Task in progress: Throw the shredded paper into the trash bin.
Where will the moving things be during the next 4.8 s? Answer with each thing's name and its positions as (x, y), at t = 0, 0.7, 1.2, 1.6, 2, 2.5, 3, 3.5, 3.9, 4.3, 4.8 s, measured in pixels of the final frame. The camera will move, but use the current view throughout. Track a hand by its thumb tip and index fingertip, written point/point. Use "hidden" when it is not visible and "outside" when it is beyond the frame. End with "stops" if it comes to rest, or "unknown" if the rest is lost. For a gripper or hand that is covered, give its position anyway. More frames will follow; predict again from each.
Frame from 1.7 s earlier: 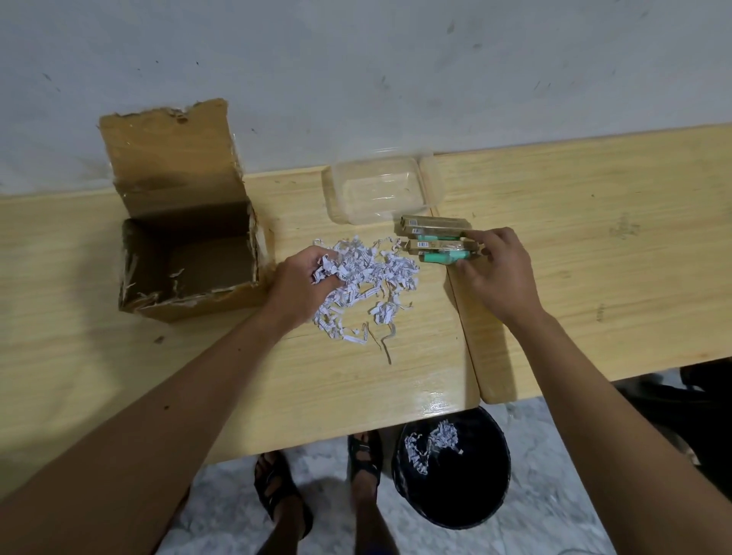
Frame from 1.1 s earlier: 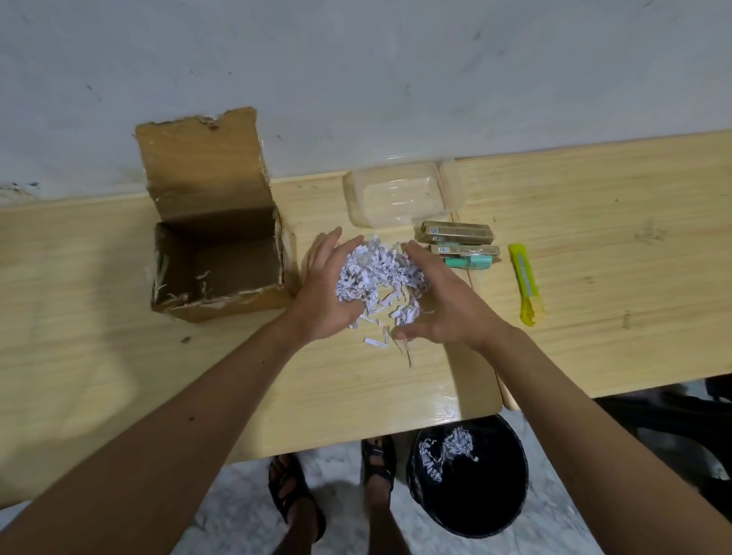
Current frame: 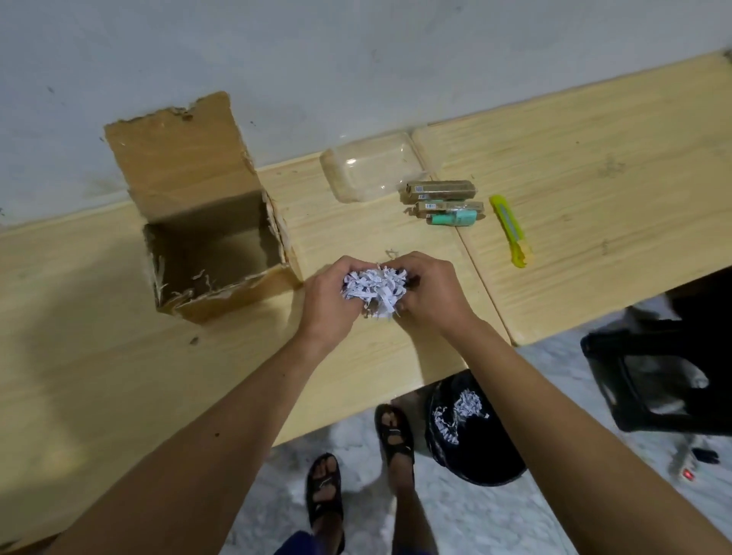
clump of white shredded paper: (375, 288) (517, 372) (499, 410) (459, 421) stops
small white paper strip: (380, 313) (380, 313) (380, 313) (380, 313) (380, 313) (380, 313) (380, 313) (412, 335) (521, 400) (548, 432) hidden
left hand: (353, 303)/(374, 267) (565, 407)/(597, 387) (568, 462)/(583, 417) (559, 443)/(570, 413) (549, 441)/(558, 415) (498, 375)/(504, 354) (332, 335)/(329, 301) (335, 334)/(331, 300) (353, 333)/(351, 301) (473, 339)/(480, 307) (469, 342)/(476, 309)
right hand: (392, 294)/(382, 269) (600, 415)/(604, 389) (593, 475)/(601, 432) (582, 466)/(600, 460) (591, 469)/(598, 457) (560, 398)/(558, 394) (383, 335)/(385, 294) (424, 347)/(417, 349) (537, 411)/(532, 407) (567, 445)/(559, 433) (563, 430)/(556, 422)

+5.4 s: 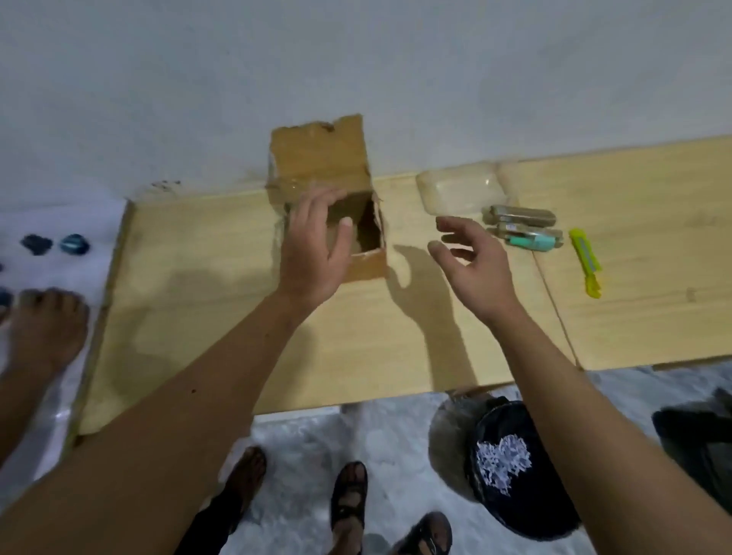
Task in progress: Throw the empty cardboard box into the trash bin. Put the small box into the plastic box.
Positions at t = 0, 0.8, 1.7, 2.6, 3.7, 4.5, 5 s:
brown cardboard box: (341, 229) (342, 248) (514, 252) (578, 469) (513, 443) stops
bundle of small brown and teal boxes: (524, 228) (524, 228) (524, 228) (524, 228) (524, 228) (499, 242) (487, 180)
left hand: (343, 220)/(339, 198) (298, 213)/(299, 203) (519, 245)/(482, 201) (651, 472)/(608, 394) (417, 256)/(402, 224) stops
right hand: (432, 244)/(437, 222) (357, 204)/(365, 207) (571, 264)/(600, 239) (702, 522)/outside (524, 255)/(544, 222) (502, 262)/(501, 225) (486, 200)/(489, 166)

